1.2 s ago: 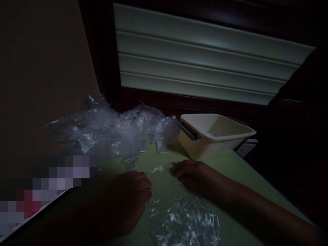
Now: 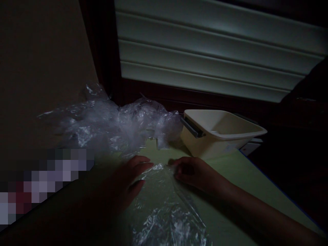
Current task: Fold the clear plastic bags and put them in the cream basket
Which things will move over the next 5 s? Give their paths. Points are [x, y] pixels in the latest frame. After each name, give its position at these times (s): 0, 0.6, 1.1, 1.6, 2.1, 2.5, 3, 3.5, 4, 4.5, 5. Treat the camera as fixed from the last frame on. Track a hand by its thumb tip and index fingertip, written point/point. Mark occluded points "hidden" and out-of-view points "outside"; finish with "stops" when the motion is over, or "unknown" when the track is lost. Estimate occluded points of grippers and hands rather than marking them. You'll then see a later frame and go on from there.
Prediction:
clear plastic bag: [167, 210] [167, 211] [165, 215] [166, 212] [165, 212] [165, 215] [163, 218] [162, 218] stops
left hand: [139, 176]/[154, 167] [139, 178]/[156, 171] [139, 174]/[154, 169] [142, 172]/[143, 175] [141, 175]/[142, 176] [140, 175]/[142, 182] [136, 178]/[141, 189] [130, 186]/[139, 191] [128, 184]/[141, 188] [129, 183]/[139, 188] [131, 182]/[141, 180]
right hand: [176, 179]/[169, 170] [174, 176]/[170, 168] [175, 175]/[176, 175] [175, 173]/[179, 173] [177, 176]/[179, 172] [179, 175]/[179, 178] [183, 177]/[176, 184] [182, 185]/[174, 192] [165, 190]/[151, 195] [179, 178]/[172, 179] [178, 178]/[175, 175]

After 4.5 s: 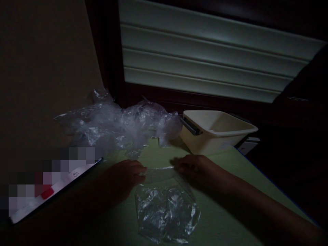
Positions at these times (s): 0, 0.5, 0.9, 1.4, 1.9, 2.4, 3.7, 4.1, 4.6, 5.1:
clear plastic bag: [166, 205] [164, 204] [165, 199] [164, 193] [164, 191] [166, 195] [165, 186] [164, 185] [161, 184] [161, 187]
left hand: [134, 178]/[143, 182] [137, 176]/[145, 174] unknown
right hand: [180, 171]/[174, 172] [179, 172]/[176, 169] [180, 167]/[180, 167] [180, 172]/[178, 159] [178, 173]/[179, 164] [180, 171]/[183, 171] [186, 167]/[184, 167] [183, 171]/[174, 174] [177, 177]/[167, 166] [167, 227]/[159, 177]

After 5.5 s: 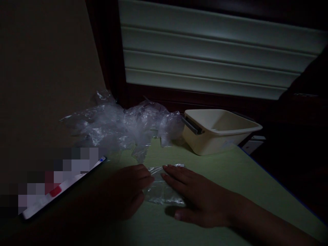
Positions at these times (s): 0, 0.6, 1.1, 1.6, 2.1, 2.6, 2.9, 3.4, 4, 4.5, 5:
clear plastic bag: [161, 186] [161, 186] [167, 184] [167, 184] [167, 183] [166, 185] [165, 180] [164, 179] [163, 180] stops
left hand: [136, 189]/[150, 190] [145, 192]/[151, 194] [147, 189]/[151, 193] [148, 181]/[157, 163] [149, 179]/[151, 171] [145, 178]/[148, 180] [143, 177]/[147, 183] [142, 173]/[150, 179] [134, 206]/[154, 191] stops
right hand: [173, 222]/[162, 175] [169, 220]/[162, 175] [181, 173]/[174, 163] [182, 180]/[186, 173] [181, 176]/[186, 173] [187, 180]/[180, 182] [191, 176]/[173, 168] outside/[157, 185] [170, 245]/[158, 184] [149, 233]/[151, 182] [177, 197]/[175, 169]

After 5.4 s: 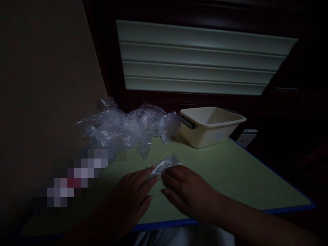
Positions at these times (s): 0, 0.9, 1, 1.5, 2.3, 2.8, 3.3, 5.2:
clear plastic bag: [163, 167] [169, 169] [169, 166] [168, 162] [168, 159] [165, 161] [165, 160] [171, 165]
left hand: [144, 191]/[158, 178] [162, 180]/[174, 179] [164, 176]/[171, 177] [166, 177]/[168, 173] [165, 172]/[166, 171] [158, 171]/[166, 163] unknown
right hand: [164, 192]/[162, 186] [181, 176]/[172, 176] [181, 175]/[171, 174] [178, 169]/[173, 174] [175, 168]/[173, 171] [176, 168]/[171, 168] [173, 169]/[167, 169] [180, 168]/[175, 168]

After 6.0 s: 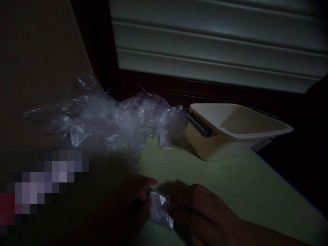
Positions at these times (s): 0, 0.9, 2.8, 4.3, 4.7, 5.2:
clear plastic bag: [161, 208] [156, 203] [152, 177] hidden [224, 133] [218, 133]
right hand: [179, 222]/[166, 216] [173, 227]/[155, 211] [153, 167]/[160, 172] [233, 127]/[232, 127] [223, 134]/[221, 131] [228, 141]/[226, 139]

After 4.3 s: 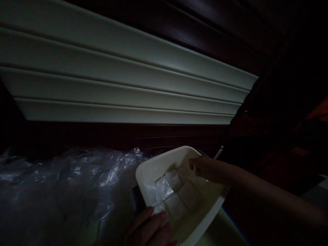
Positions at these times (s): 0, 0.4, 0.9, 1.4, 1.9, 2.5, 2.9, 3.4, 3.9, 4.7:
clear plastic bag: hidden [186, 175] [180, 178] [178, 178] hidden hidden hidden hidden hidden hidden
cream plastic basket: hidden hidden hidden hidden [190, 196] [186, 203] stops
right hand: [192, 172]/[190, 172] [185, 178]/[183, 173] [190, 190]/[188, 185] [184, 179]/[183, 177] [150, 196]/[140, 192] outside outside outside/[77, 225] outside/[75, 233] unknown

